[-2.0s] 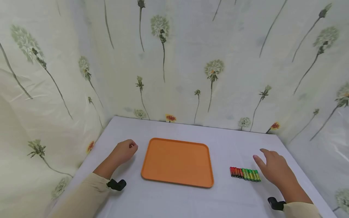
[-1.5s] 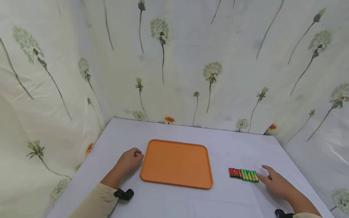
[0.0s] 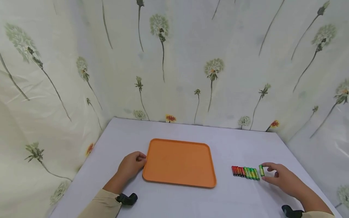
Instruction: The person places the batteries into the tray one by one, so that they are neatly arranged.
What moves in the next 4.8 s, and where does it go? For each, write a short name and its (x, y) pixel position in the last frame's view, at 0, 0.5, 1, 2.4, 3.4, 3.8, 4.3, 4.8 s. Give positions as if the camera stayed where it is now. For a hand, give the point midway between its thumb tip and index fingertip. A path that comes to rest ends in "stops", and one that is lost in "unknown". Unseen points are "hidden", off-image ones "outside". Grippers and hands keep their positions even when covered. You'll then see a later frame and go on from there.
green and yellow battery: (262, 171) (244, 161) (225, 157) (192, 151) (167, 149) (160, 150) (152, 152) (149, 155)
right hand: (263, 170) (247, 160) (229, 156) (197, 150) (173, 149) (167, 149) (159, 151) (157, 156)

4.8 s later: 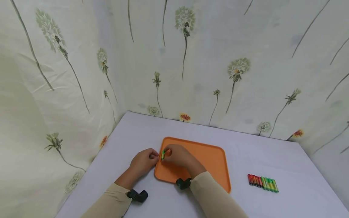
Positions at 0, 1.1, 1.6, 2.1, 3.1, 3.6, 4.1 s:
green and yellow battery: (163, 155) (166, 157) (205, 164) stops
right hand: (170, 156) (168, 157) (180, 148) (206, 151) (263, 170) (276, 180) (276, 185)

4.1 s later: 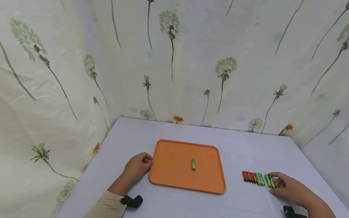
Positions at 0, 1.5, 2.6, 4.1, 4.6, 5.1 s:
green and yellow battery: (194, 165) (194, 165) hidden (194, 162) (184, 162) (172, 162)
green and yellow battery: (272, 182) (237, 163) (214, 165) (194, 163) (184, 162) (171, 162)
right hand: (270, 180) (238, 162) (217, 164) (198, 163) (188, 162) (177, 162)

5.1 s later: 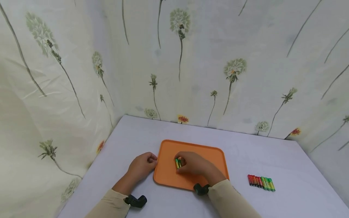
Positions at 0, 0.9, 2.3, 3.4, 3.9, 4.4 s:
green and yellow battery: (179, 163) (165, 161) stops
green and yellow battery: (177, 163) (162, 161) stops
right hand: (182, 163) (168, 162) (167, 160) (175, 158) (193, 157) (233, 160)

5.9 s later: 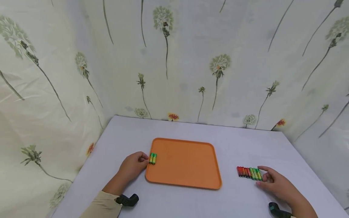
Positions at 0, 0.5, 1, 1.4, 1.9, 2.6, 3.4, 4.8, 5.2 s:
green and yellow battery: (259, 174) (259, 174) (260, 176) (260, 176) (262, 167) (239, 158) (214, 152) (177, 150) (170, 152)
right hand: (260, 172) (259, 171) (260, 172) (261, 173) (262, 165) (241, 157) (216, 151) (183, 150) (176, 153)

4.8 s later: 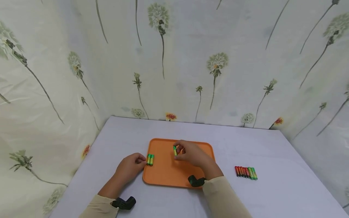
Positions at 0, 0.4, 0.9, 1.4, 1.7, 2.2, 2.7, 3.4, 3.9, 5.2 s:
green and yellow battery: (175, 151) (167, 153) (159, 157) (156, 158) stops
right hand: (181, 151) (173, 154) (164, 157) (162, 159) (161, 159) (160, 160) (161, 160) (161, 157) (161, 156) (176, 150)

